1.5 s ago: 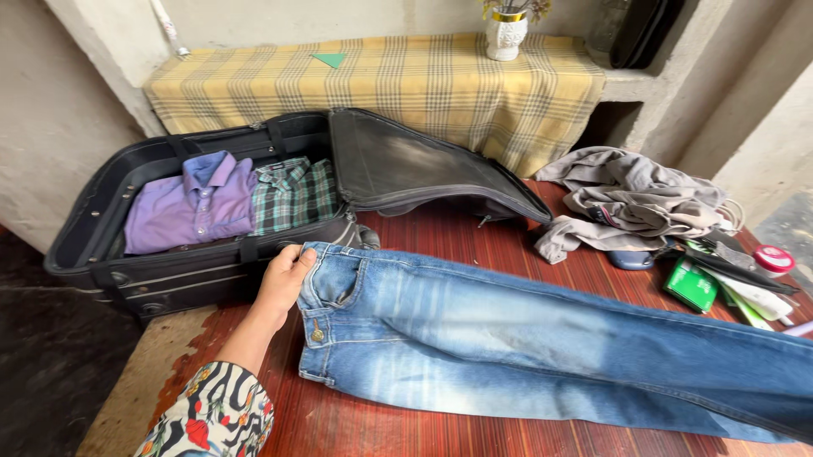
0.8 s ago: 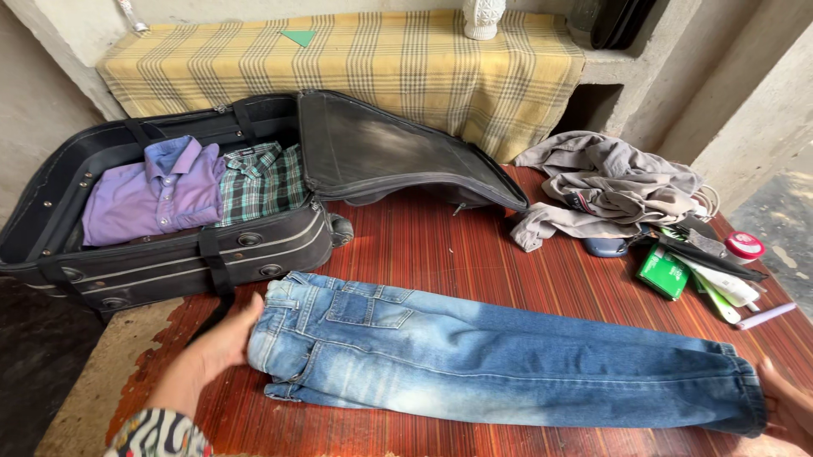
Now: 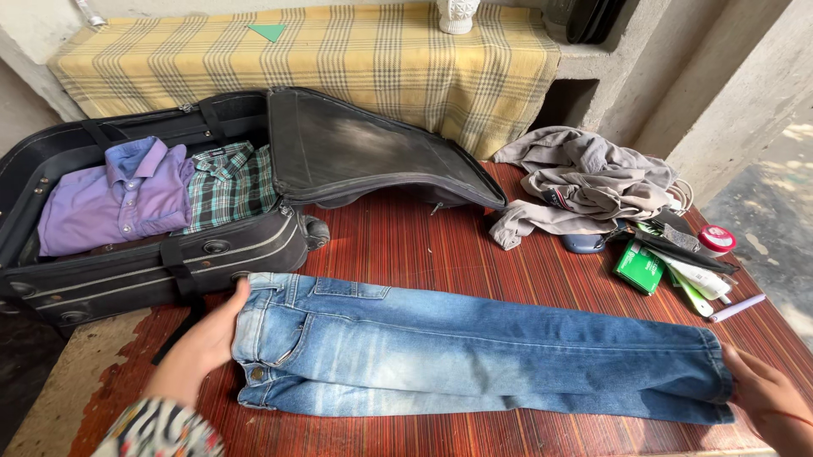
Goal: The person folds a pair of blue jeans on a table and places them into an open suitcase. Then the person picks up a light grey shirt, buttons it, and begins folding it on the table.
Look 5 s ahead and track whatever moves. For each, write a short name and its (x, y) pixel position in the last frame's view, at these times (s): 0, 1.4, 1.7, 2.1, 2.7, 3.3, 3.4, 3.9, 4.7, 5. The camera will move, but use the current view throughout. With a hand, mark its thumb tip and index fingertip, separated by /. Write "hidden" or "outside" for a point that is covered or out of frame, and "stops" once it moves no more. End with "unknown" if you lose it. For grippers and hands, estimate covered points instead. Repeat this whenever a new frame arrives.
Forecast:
blue jeans: (489, 349) (467, 353) (488, 353) (493, 346) (503, 354) (497, 357) (500, 357) (505, 342) (517, 339) (528, 355)
left hand: (246, 283)/(277, 298) (431, 358)/(431, 329) (451, 376)/(460, 350) (601, 370)/(596, 349) (619, 384)/(613, 352) (634, 409)/(630, 377) (637, 406)/(631, 378) (751, 365)/(757, 373) (740, 331)/(747, 330) (760, 388)/(735, 354)
right hand: (727, 343)/(709, 345) (727, 390)/(740, 338) (748, 427)/(744, 376) (727, 414)/(719, 404) (755, 390)/(746, 379) (723, 345)/(726, 337) (728, 346)/(734, 339) (769, 411)/(739, 393) (766, 413)/(752, 398) (768, 394)/(748, 393)

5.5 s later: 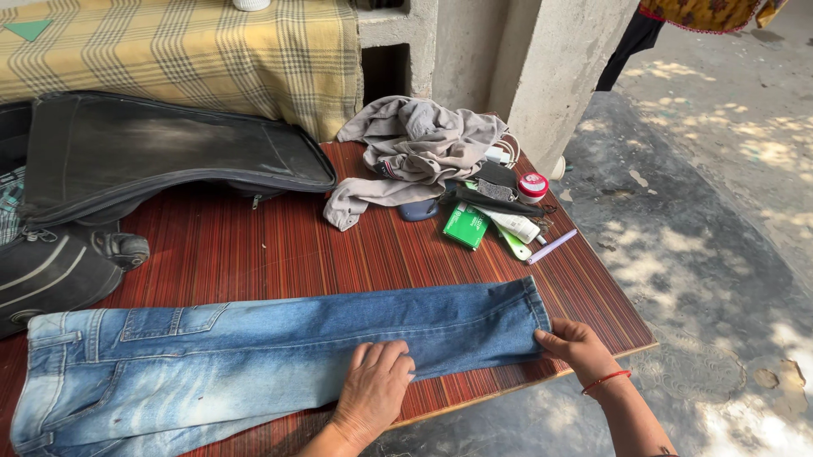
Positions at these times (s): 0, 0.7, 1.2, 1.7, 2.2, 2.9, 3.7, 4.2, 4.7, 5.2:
blue jeans: (299, 349) (304, 356) (304, 356) (304, 356) (304, 356) (266, 358) (245, 368) (270, 351) (300, 349) (300, 349)
left hand: (410, 377)/(407, 367) (438, 355)/(438, 331) (449, 348)/(437, 314) (345, 365)/(322, 331) (240, 397)/(215, 360) (39, 456)/(54, 435) outside/(25, 360) (19, 353)/(14, 338) (174, 358)/(180, 330) (179, 372)/(162, 322)
right hand: (539, 332)/(530, 333) (467, 348)/(448, 326) (459, 336)/(461, 303) (456, 348)/(462, 305) (470, 343)/(474, 301) (326, 408)/(324, 358) (258, 369)/(254, 337) (207, 379)/(218, 331) (207, 363)/(210, 332) (234, 370)/(252, 322)

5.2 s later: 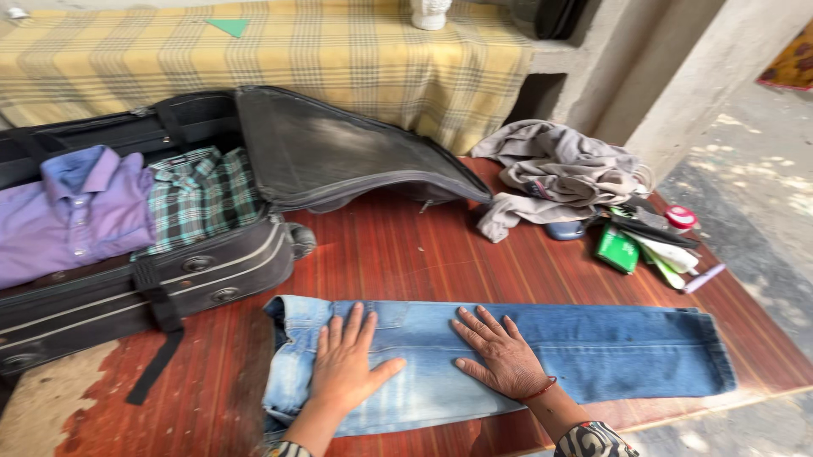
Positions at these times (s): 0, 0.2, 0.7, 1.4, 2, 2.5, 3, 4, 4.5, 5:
blue jeans: (521, 355) (521, 355) (521, 355) (521, 355) (502, 356) (482, 357) (483, 356) (540, 357) (465, 341) (450, 354)
left hand: (405, 362)/(371, 312) (406, 362)/(374, 314) (523, 357)/(503, 318) (538, 372)/(512, 333) (565, 367)/(537, 323) (589, 378)/(559, 337) (590, 372)/(561, 333) (604, 319)/(579, 308) (512, 332)/(505, 327) (470, 358)/(432, 330)
right hand: (454, 367)/(455, 322) (488, 361)/(486, 319) (526, 364)/(521, 327) (651, 345)/(638, 305) (702, 332)/(729, 308) (728, 393)/(722, 376) (735, 343)/(731, 334) (672, 308)/(647, 281) (538, 363)/(510, 325) (565, 343)/(563, 301)

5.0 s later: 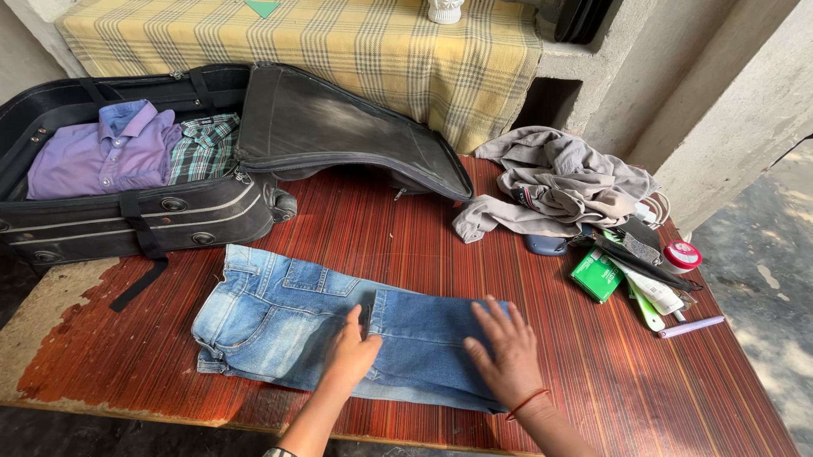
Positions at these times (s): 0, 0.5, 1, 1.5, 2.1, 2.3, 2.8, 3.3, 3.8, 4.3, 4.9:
blue jeans: (356, 330) (349, 334) (348, 329) (380, 330) (323, 330) (300, 328) (298, 332) (298, 332) (331, 327) (310, 287) (102, 92)
left hand: (375, 339)/(352, 306) (430, 343)/(407, 307) (429, 341)/(410, 305) (461, 337)/(435, 303) (311, 292)/(323, 279) (261, 297)/(259, 274) (294, 313)/(288, 281) (284, 330)/(273, 286) (267, 322)/(261, 318) (211, 288)/(234, 288) outside/(27, 84)
right hand: (465, 344)/(476, 303) (446, 367)/(459, 326) (504, 344)/(526, 322) (514, 331)/(515, 304) (346, 339)/(359, 272) (315, 338)/(328, 288) (273, 374)/(304, 313) (302, 353)/(320, 309) (403, 327)/(430, 314) (408, 293)/(417, 285) (184, 72)/(224, 62)

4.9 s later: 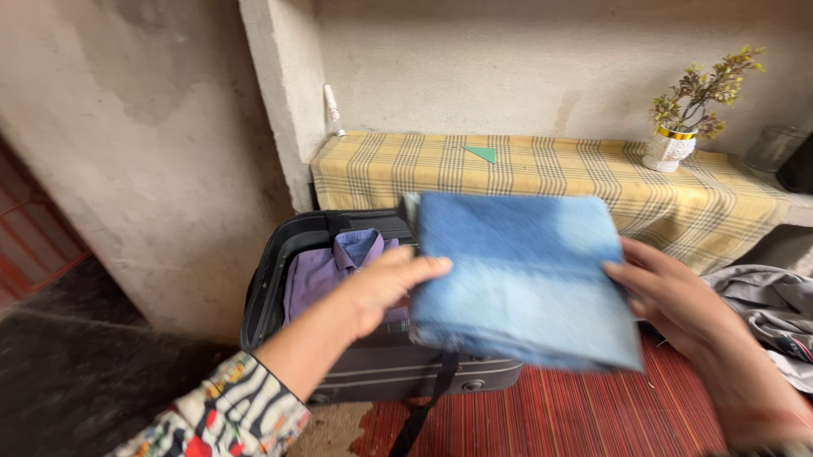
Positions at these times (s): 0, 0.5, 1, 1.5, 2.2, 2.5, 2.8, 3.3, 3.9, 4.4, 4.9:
blue jeans: (521, 277) (427, 294) (439, 331) (423, 330) (442, 315) stops
light grey shirt: (769, 311) (769, 311) (769, 311) (769, 311) (769, 311) (769, 311) (769, 311) (769, 311) (769, 311) (769, 311) outside
left hand: (448, 264)/(448, 266) (383, 292)/(385, 290) (395, 332)/(381, 344) (401, 364)/(393, 297) (430, 316)/(406, 263) (476, 324)/(454, 262) (571, 360)/(541, 289) outside/(788, 373) outside outside/(802, 387) outside/(811, 345)
right hand: (602, 262)/(596, 242) (477, 278)/(492, 251) (479, 301)/(485, 284) (452, 367)/(434, 295) (448, 303)/(457, 250) (486, 318)/(501, 259) (589, 365)/(605, 303) outside outside outside outside

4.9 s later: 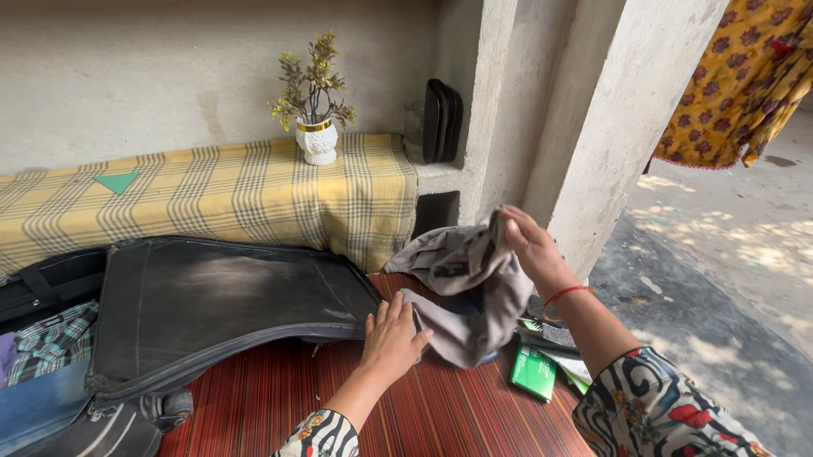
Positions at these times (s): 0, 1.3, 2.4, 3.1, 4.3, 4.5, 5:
light grey shirt: (467, 282) (441, 410) outside outside outside outside outside
left hand: (430, 333)/(405, 301) (370, 407)/(401, 378) outside outside outside outside outside
right hand: (511, 225)/(501, 214) (445, 359)/(430, 349) (509, 113)/(513, 108) (404, 425)/(403, 401) outside outside outside

